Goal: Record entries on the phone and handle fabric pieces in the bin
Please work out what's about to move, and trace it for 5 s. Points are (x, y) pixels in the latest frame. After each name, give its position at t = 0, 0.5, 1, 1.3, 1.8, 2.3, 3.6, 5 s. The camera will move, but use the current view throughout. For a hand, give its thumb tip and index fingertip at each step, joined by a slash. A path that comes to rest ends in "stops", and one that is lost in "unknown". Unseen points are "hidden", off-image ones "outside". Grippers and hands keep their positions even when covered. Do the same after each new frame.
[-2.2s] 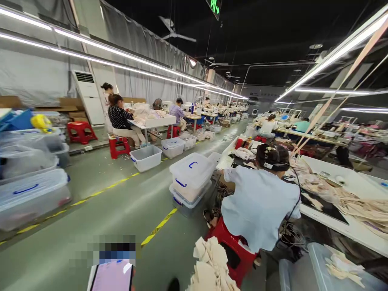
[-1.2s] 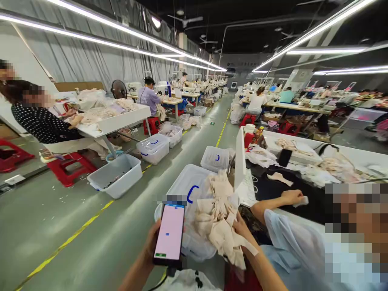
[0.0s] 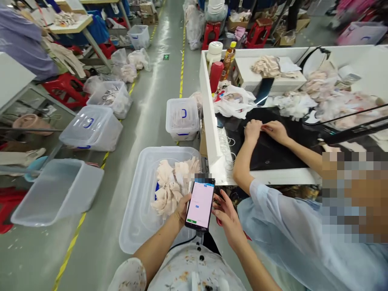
black smartphone: (200, 204) (216, 202) (210, 203) (209, 208) (213, 210) (217, 206) (219, 204) (213, 201)
white power bank: hidden hidden hidden (200, 193) (204, 197) (208, 192) (208, 190) (203, 187)
left hand: (192, 194)/(205, 198) (207, 192)/(218, 197) (203, 193)/(215, 199) (202, 198)/(215, 203) (207, 203)/(213, 206) (213, 197)/(223, 199) (210, 196)/(219, 198) (205, 193)/(215, 194)
right hand: (216, 208)/(221, 191) (226, 190)/(226, 184) (223, 196)/(221, 185) (220, 196)/(219, 187) (217, 190)/(220, 189) (232, 198)/(228, 183) (227, 191)/(227, 191) (221, 221)/(220, 206)

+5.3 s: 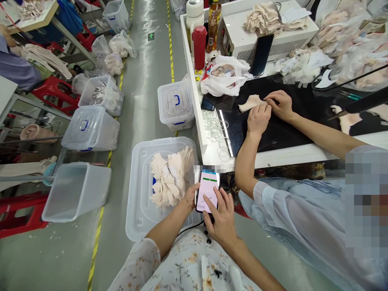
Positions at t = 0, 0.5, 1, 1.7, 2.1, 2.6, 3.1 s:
black smartphone: (208, 191) (209, 193) (211, 194) (212, 192) (211, 185) (228, 178) (241, 174)
white power bank: (196, 179) (199, 180) (200, 180) (201, 178) (198, 174) (202, 175) (206, 176)
left hand: (200, 183)/(211, 185) (202, 184)/(213, 186) (203, 186)/(215, 187) (203, 183)/(216, 184) (203, 177)/(217, 177) (219, 168)/(232, 175) (207, 173)/(215, 174)
right hand: (208, 212)/(203, 199) (217, 212)/(211, 199) (212, 207)/(207, 194) (224, 216)/(222, 215) (228, 208)/(227, 198) (238, 198)/(234, 190) (249, 193)/(244, 187)

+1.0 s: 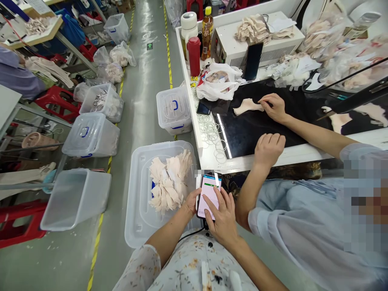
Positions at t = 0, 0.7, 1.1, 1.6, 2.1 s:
black smartphone: (209, 196) (210, 194) (209, 187) (225, 180) (237, 176)
left hand: (201, 189)/(213, 189) (201, 186)/(215, 186) (200, 179)/(215, 179) (216, 170)/(230, 176) (205, 176)/(212, 177)
right hand: (210, 209)/(204, 196) (221, 218)/(219, 217) (226, 210)/(225, 200) (235, 199)/(231, 192) (245, 194)/(240, 188)

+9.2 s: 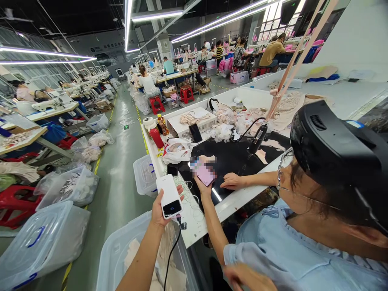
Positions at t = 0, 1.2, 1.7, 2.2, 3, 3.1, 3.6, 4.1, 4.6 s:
black smartphone: (204, 173) (201, 180) (193, 204) outside outside outside outside outside outside
white power bank: (169, 196) (169, 199) (164, 234) outside outside outside outside outside outside
left hand: (164, 190)/(173, 185) (164, 193)/(175, 187) (157, 231)/(171, 210) outside unknown

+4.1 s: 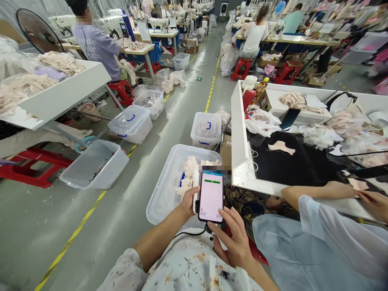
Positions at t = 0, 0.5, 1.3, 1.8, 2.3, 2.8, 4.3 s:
right hand: (220, 233)/(211, 225) (216, 229)/(207, 218) (227, 228)/(219, 218) (228, 224)/(220, 214) (229, 222)/(222, 212) (233, 226)/(225, 216) (226, 232)/(217, 222)

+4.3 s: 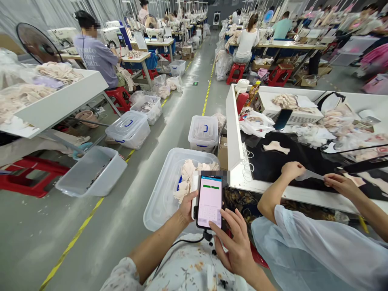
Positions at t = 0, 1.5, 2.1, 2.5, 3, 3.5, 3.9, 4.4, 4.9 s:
right hand: (221, 234)/(211, 224) (223, 234)/(214, 225) (218, 232)/(209, 222) (217, 230)/(209, 221) (214, 228)/(206, 219) (215, 224)/(207, 214) (222, 232)/(212, 223) (228, 236)/(223, 231) (216, 234)/(207, 224)

